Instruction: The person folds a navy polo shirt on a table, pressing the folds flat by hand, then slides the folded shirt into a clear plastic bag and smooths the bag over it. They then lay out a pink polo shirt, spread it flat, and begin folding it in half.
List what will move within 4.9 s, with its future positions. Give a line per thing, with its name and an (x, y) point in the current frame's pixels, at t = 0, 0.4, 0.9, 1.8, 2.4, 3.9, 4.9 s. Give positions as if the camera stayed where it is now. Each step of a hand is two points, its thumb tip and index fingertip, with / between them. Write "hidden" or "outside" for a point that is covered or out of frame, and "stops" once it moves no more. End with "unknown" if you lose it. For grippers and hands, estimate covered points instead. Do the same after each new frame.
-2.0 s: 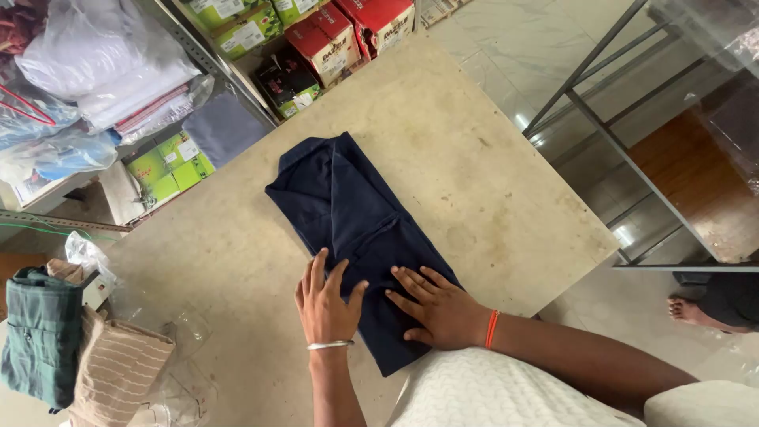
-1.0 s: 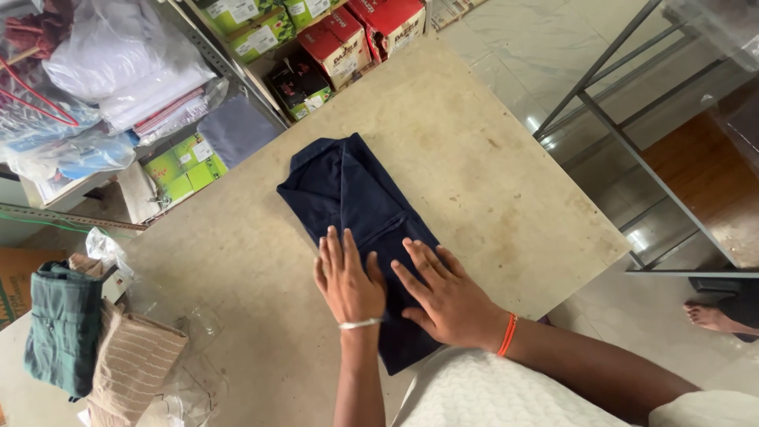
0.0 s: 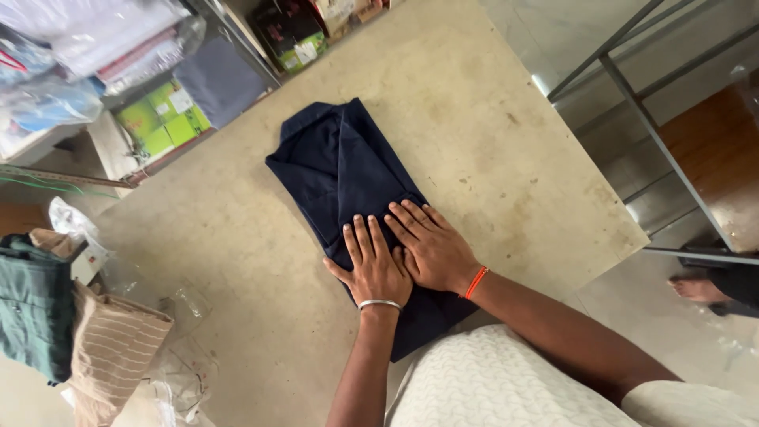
navy polo shirt: (365, 213) (374, 235) (372, 223) (368, 236) (370, 236) (371, 233) (379, 236)
left hand: (396, 248)/(370, 218) (383, 273)/(342, 245) (409, 316)/(369, 285) (382, 360)/(366, 321) (390, 364)/(371, 320) (381, 359)/(376, 326) (384, 364)/(391, 343)
right hand: (403, 249)/(389, 214) (427, 272)/(423, 227) (469, 323)/(457, 292) (489, 323)/(460, 305) (497, 322)/(461, 306) (494, 318)/(461, 303) (492, 319)/(468, 309)

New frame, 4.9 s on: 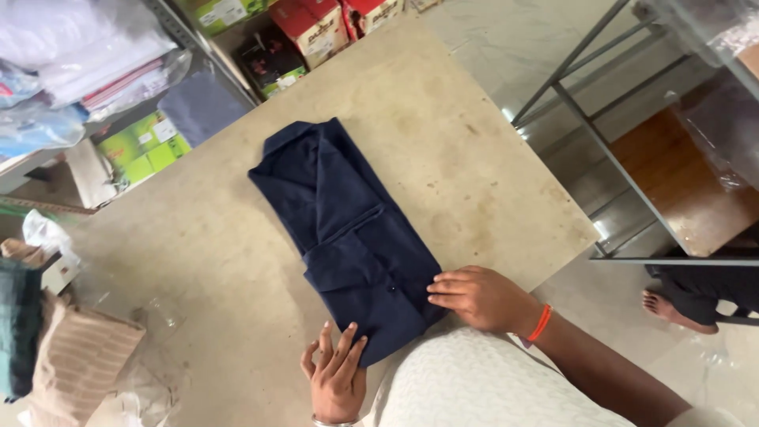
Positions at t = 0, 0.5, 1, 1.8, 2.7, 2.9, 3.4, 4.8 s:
navy polo shirt: (347, 237) (366, 264) (372, 254) (352, 227) stops
left hand: (357, 360)/(363, 338) (356, 378)/(354, 347) (325, 297)/(320, 272) (313, 213)/(296, 199) (301, 219)/(281, 215) (301, 214)/(276, 208) (301, 215)/(290, 214) (300, 213)/(294, 213)
right hand: (456, 307)/(434, 299) (475, 333)/(442, 322) (428, 249)/(403, 214) (349, 184)/(344, 142) (343, 221)/(339, 181) stops

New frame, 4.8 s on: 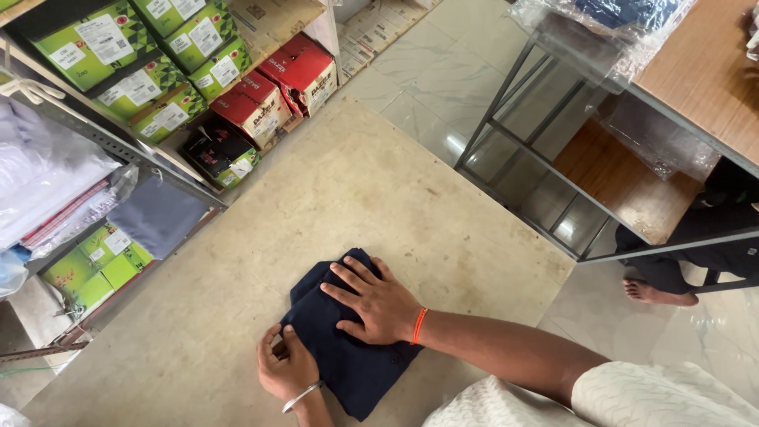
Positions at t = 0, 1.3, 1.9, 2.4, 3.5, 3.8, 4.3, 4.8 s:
left hand: (287, 327)/(281, 327) (288, 325)/(282, 325) (288, 325)/(281, 325) (287, 329)/(283, 326) (283, 345)/(285, 345) stops
right hand: (340, 328)/(325, 285) (339, 327)/(325, 284) (337, 325)/(323, 284) (337, 329)/(324, 289) (347, 389)/(326, 350) stops

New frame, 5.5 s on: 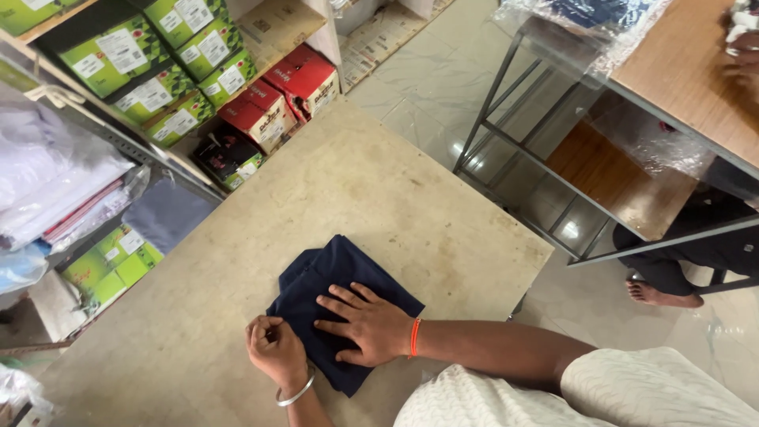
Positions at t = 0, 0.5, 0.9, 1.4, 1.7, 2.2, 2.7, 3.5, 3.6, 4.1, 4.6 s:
navy polo shirt: (342, 312) (337, 311) (326, 321) (373, 273) stops
clear plastic bag: hidden hidden hidden hidden hidden hidden hidden (428, 361) (428, 361) (475, 338) (553, 239)
left hand: (276, 323)/(280, 322) (266, 327)/(267, 329) (260, 332)/(260, 335) (254, 327)/(257, 341) (263, 326)/(262, 334) (262, 327)/(263, 329) (261, 330)/(262, 331) (280, 333)/(284, 333) (281, 333)/(285, 331) (279, 331)/(284, 328) (284, 352)/(289, 347)
right hand: (339, 360)/(317, 324) (375, 381)/(337, 354) (362, 361)/(338, 351) (424, 229)/(419, 212) (444, 284)/(448, 265) (445, 371)/(453, 358) (480, 360)/(470, 359) (464, 358)/(460, 325) (464, 355)/(457, 324) (512, 322)/(508, 321) (594, 215)/(583, 210)

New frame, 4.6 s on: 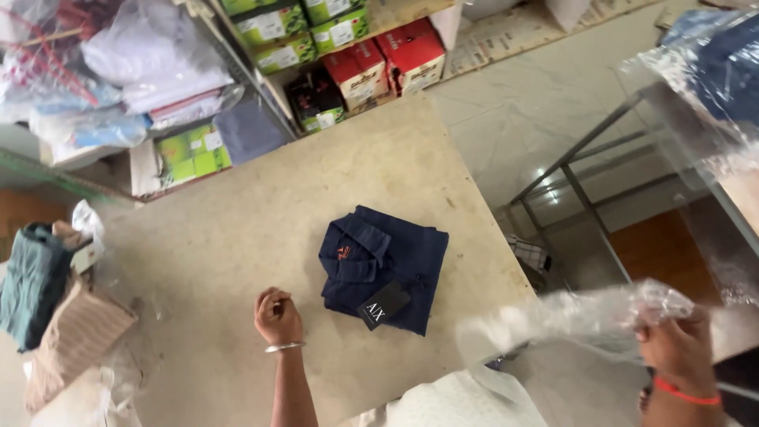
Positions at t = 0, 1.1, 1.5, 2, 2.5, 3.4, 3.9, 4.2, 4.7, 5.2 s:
navy polo shirt: (385, 269) (385, 269) (385, 269) (385, 269) (385, 269) (385, 269) (385, 269) (385, 269) (385, 269) (420, 282)
clear plastic bag: (575, 320) (320, 320) (262, 305) (304, 283) (336, 306) (313, 304) (283, 298) (244, 326) (243, 334) (250, 312)
left hand: (284, 298)/(289, 296) (252, 370)/(257, 354) (175, 408)/(192, 379) (169, 413)/(166, 411) (261, 347)/(244, 333) (249, 420)/(250, 410) (197, 408)/(181, 406) (263, 396)/(214, 373) (325, 363)/(283, 333) (322, 336)/(287, 309)
right hand: (633, 318)/(623, 308) (347, 312)/(359, 283) (367, 313)/(371, 280) (423, 270)/(421, 273) (409, 295)/(410, 298) (397, 279)/(399, 287) (386, 299)/(387, 300) (341, 343)/(344, 336) (385, 272)/(397, 235) (403, 303)/(409, 268)

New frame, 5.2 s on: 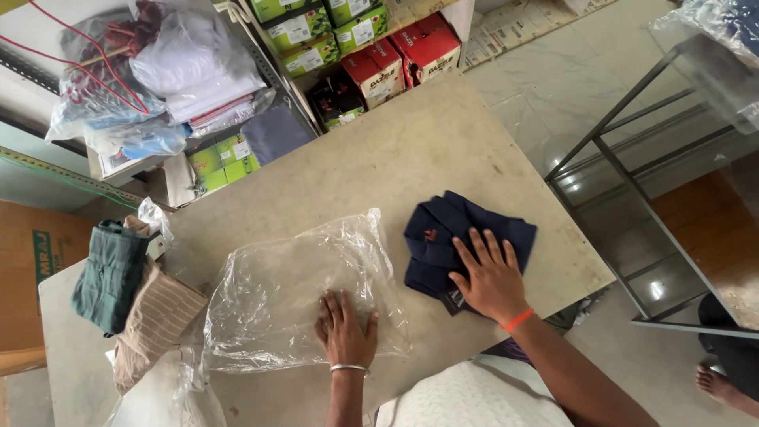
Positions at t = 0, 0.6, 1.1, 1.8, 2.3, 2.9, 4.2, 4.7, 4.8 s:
navy polo shirt: (467, 251) (486, 276) (492, 265) (480, 289) (449, 296) (446, 282) (431, 297) (421, 310) (421, 310)
clear plastic bag: (304, 297) (313, 303) (329, 271) (331, 259) (327, 242) (333, 234) (398, 204) (390, 233) (382, 240)
left hand: (376, 313)/(340, 290) (403, 285)/(358, 270) (393, 302)/(387, 276) (381, 299)/(380, 275) (366, 286)/(368, 261) (382, 298)/(388, 274) (361, 292)/(302, 263) (350, 328)/(327, 301) (354, 339)/(329, 314)
right hand: (453, 272)/(456, 239) (509, 240)/(527, 208) (504, 245)/(506, 230) (502, 277)/(491, 254) (462, 269)/(458, 244) (452, 249)/(452, 232) (481, 263)/(471, 273) (479, 296)/(469, 310) (477, 298)/(474, 318)

